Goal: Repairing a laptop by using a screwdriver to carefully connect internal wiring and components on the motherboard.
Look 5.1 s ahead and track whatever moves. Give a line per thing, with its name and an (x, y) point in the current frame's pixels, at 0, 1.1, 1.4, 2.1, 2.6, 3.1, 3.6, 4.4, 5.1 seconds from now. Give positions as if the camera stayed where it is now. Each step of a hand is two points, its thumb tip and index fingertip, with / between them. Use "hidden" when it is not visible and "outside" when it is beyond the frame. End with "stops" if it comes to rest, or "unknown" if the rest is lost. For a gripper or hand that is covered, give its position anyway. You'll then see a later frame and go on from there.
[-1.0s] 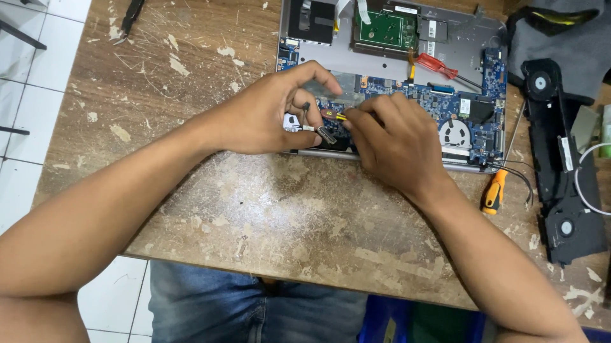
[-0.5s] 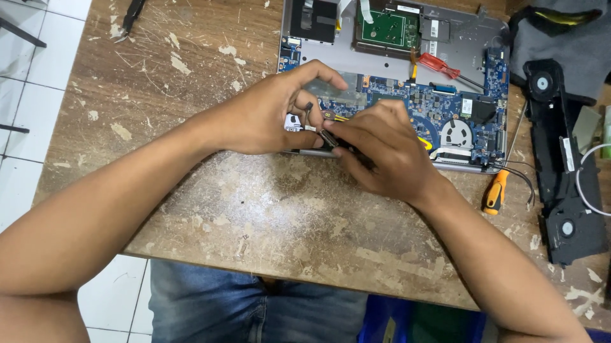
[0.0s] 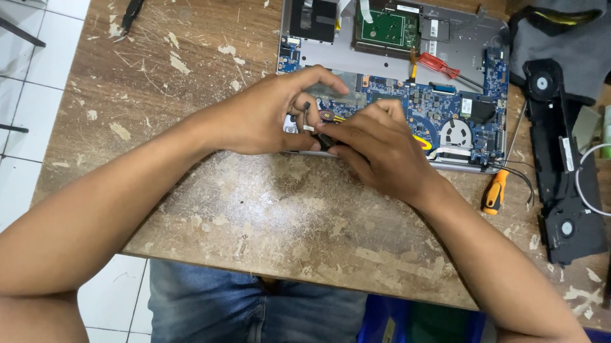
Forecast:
left hand: (314, 154)/(347, 97) (315, 152)/(347, 56) (312, 151)/(347, 53) (317, 155)/(350, 63) (316, 155)/(351, 73) (317, 155)/(351, 82) (311, 151)/(351, 64) stops
right hand: (330, 149)/(323, 126) (320, 159)/(324, 140) (319, 157)/(323, 144) (315, 163)/(322, 137) (315, 159)/(323, 138) (318, 157)/(321, 136) (319, 154)/(321, 143) (326, 149)/(331, 140) (323, 148)/(329, 145)

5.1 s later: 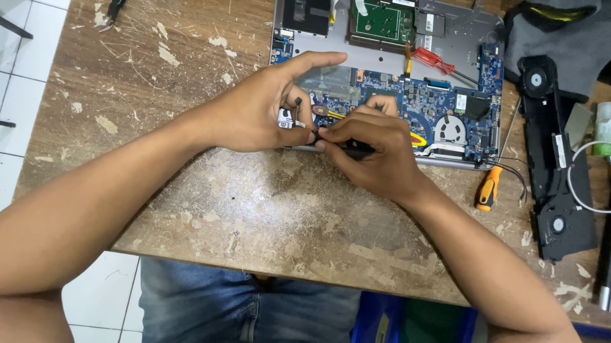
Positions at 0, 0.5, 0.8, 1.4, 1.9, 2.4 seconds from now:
left hand: (309, 145)/(345, 59) (309, 144)/(348, 71) (310, 142)/(346, 88) (312, 141)/(348, 70) (313, 140)/(346, 62) (312, 142)/(345, 60)

